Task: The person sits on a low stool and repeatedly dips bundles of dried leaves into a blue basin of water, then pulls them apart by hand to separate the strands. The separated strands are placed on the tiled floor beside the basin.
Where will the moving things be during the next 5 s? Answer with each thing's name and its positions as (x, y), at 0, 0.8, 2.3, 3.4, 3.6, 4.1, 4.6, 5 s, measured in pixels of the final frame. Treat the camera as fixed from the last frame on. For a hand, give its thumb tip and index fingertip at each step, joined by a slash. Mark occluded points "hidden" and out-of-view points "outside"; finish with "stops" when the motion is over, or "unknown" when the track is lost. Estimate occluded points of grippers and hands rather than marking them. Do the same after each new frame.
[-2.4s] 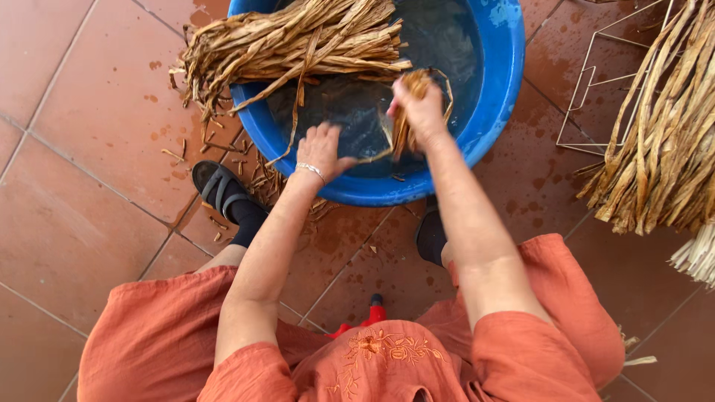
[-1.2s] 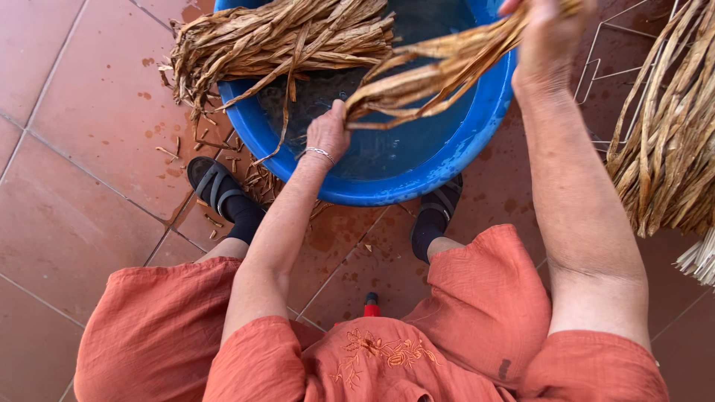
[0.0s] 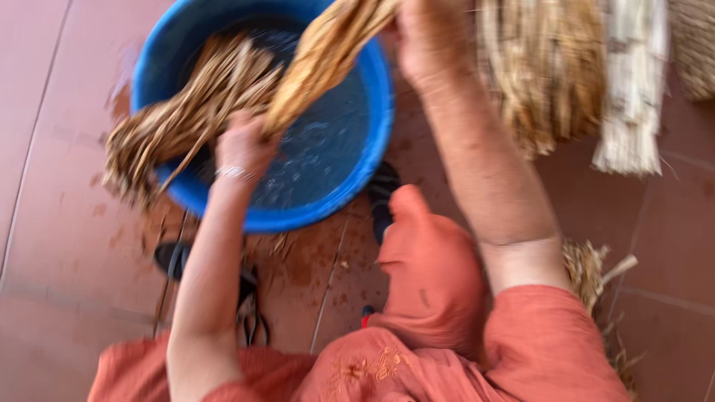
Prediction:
blue plastic basin: (264, 106) (264, 106) (264, 106) (264, 106) (264, 106) (277, 110) (283, 141) (289, 162)
thick bunch of dried leaves: (324, 54) (299, 106) (549, 45) hidden hidden hidden hidden hidden
large bundle of dried leaves: (192, 114) (192, 114) (192, 114) (192, 114) (192, 114) (196, 133) (213, 164) (221, 194)
left hand: (280, 131)/(269, 124) (235, 108)/(233, 96) (372, 131)/(377, 113) (273, 224)/(268, 199) (268, 212)/(267, 204) (281, 214)/(280, 212) (290, 245)/(291, 243) (299, 266)/(299, 259)

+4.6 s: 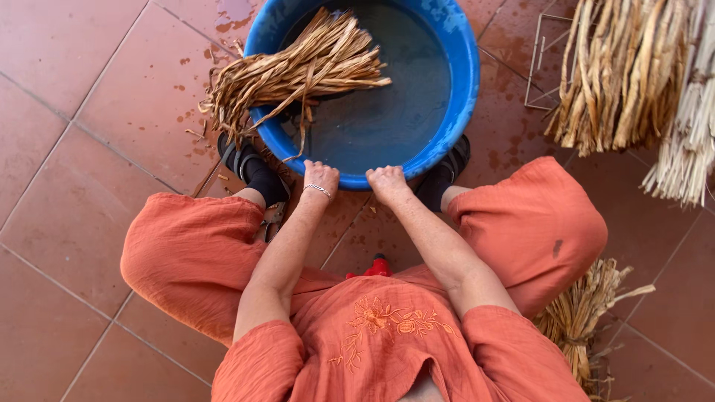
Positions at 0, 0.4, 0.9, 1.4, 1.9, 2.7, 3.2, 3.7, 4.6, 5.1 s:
blue plastic basin: (361, 76) (359, 97) stops
large bundle of dried leaves: (296, 73) (294, 107) (299, 100) stops
thin bunch of dried leaf strands: hidden hidden hidden hidden (372, 196) (380, 172) (386, 170) (405, 155) (370, 195) (374, 175)
left hand: (331, 176)/(332, 175) (332, 197)/(333, 193) (342, 172)/(344, 160) (311, 111)/(307, 108) (361, 197)/(364, 195) (390, 162)/(394, 164) (396, 158)/(399, 165) (396, 158)/(398, 165) (340, 141)/(339, 135) (366, 127)/(364, 127)
right hand: (379, 185)/(374, 176) (377, 204)/(370, 195) (359, 195)/(367, 186) (371, 168)/(374, 169) (382, 142)/(374, 148) (387, 146)/(385, 147) (406, 136)/(399, 140) (461, 83)/(450, 85) (401, 138)/(398, 139) (404, 117)/(393, 119)

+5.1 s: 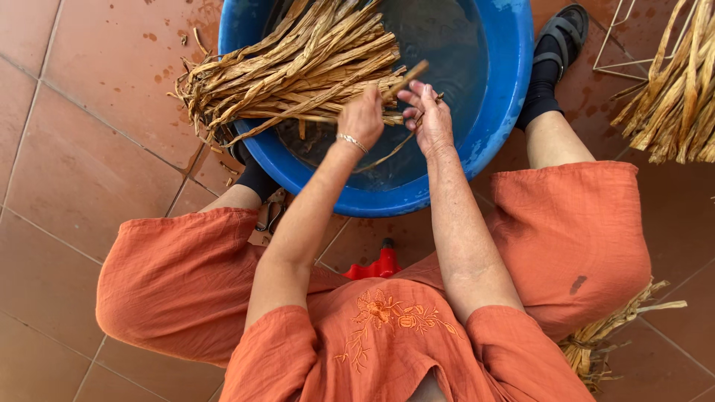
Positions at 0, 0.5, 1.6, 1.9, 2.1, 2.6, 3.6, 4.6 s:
thin bunch of dried leaf strands: (385, 159) (395, 165) (476, 104) (447, 119) (401, 163) (407, 157) (408, 152) (459, 108)
left hand: (379, 97)/(377, 97) (421, 112)/(422, 116) (387, 165)/(387, 168) (351, 163)/(352, 152) (348, 129)/(346, 126) (370, 97)/(367, 97) (425, 99)/(430, 106) (404, 165)/(403, 170)
right hand: (428, 86)/(413, 88) (423, 106)/(417, 107) (634, 24)/(608, 27) (537, 37)/(518, 45) (423, 109)/(416, 110) (433, 84)/(427, 86) (431, 90)/(413, 91) (590, 8)/(574, 13)

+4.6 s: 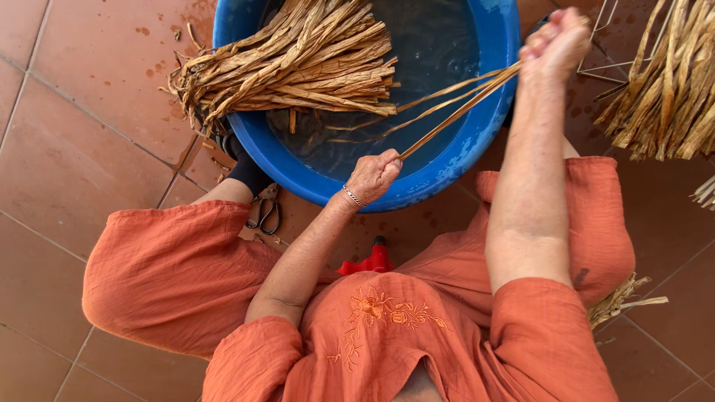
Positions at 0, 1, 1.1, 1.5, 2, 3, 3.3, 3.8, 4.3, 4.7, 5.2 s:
thin bunch of dried leaf strands: (449, 106) (387, 173) (388, 172) (374, 162) (369, 168) (390, 133) (391, 123) (426, 92) (430, 97) (388, 174) (395, 155)
left hand: (395, 162)/(395, 167) (305, 46)/(304, 33) (312, 42)/(311, 35) (375, 130)/(374, 130) (384, 116)/(388, 120) (392, 127)/(393, 134) (394, 129)/(395, 132) (382, 148)/(383, 154) (339, 155)/(338, 152) (347, 124)/(352, 113) (392, 97)/(387, 98)
right hand: (573, 12)/(558, 17) (409, 109)/(412, 111) (413, 100)/(414, 104) (422, 85)/(411, 86) (382, 103)/(379, 106) (411, 84)/(400, 92) (435, 49)/(427, 55) unknown

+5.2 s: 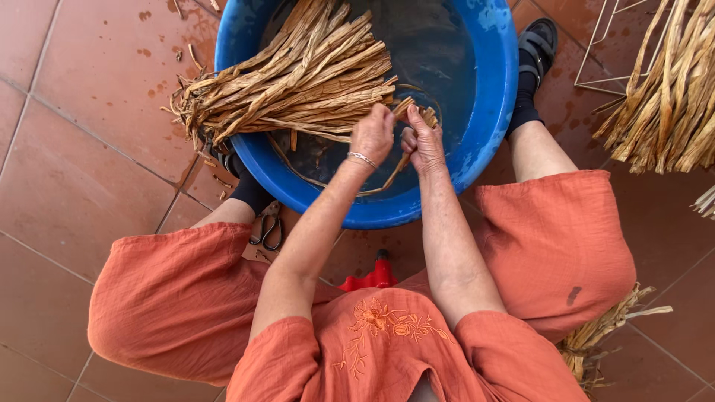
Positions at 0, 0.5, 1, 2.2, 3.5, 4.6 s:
thin bunch of dried leaf strands: (397, 170) (392, 141) (410, 140) (474, 104) (405, 186) (378, 174)
left hand: (392, 113)/(387, 114) (428, 118)/(428, 117) (443, 137)/(438, 139) (353, 180)/(349, 183) (340, 131)/(341, 127) (382, 120)/(388, 123)
right hand: (415, 106)/(410, 109) (434, 99)/(427, 106) (490, 66)/(481, 74) (610, 0)/(588, 11) (400, 126)/(407, 125) (383, 111)/(372, 115)

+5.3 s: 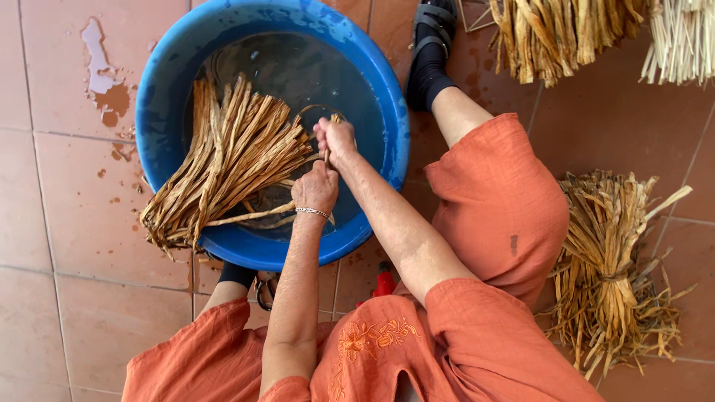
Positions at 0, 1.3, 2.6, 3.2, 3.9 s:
thin bunch of dried leaf strands: (324, 173) (336, 114) (344, 191) (333, 162) (366, 130)
left hand: (329, 168)/(322, 174) (271, 226)/(271, 229) (302, 151)/(298, 151) (353, 153)/(351, 157) (338, 201)/(336, 203)
right hand: (319, 115)/(315, 126) outside (324, 137)/(323, 138) (346, 110)/(341, 120) (412, 21)/(403, 34)

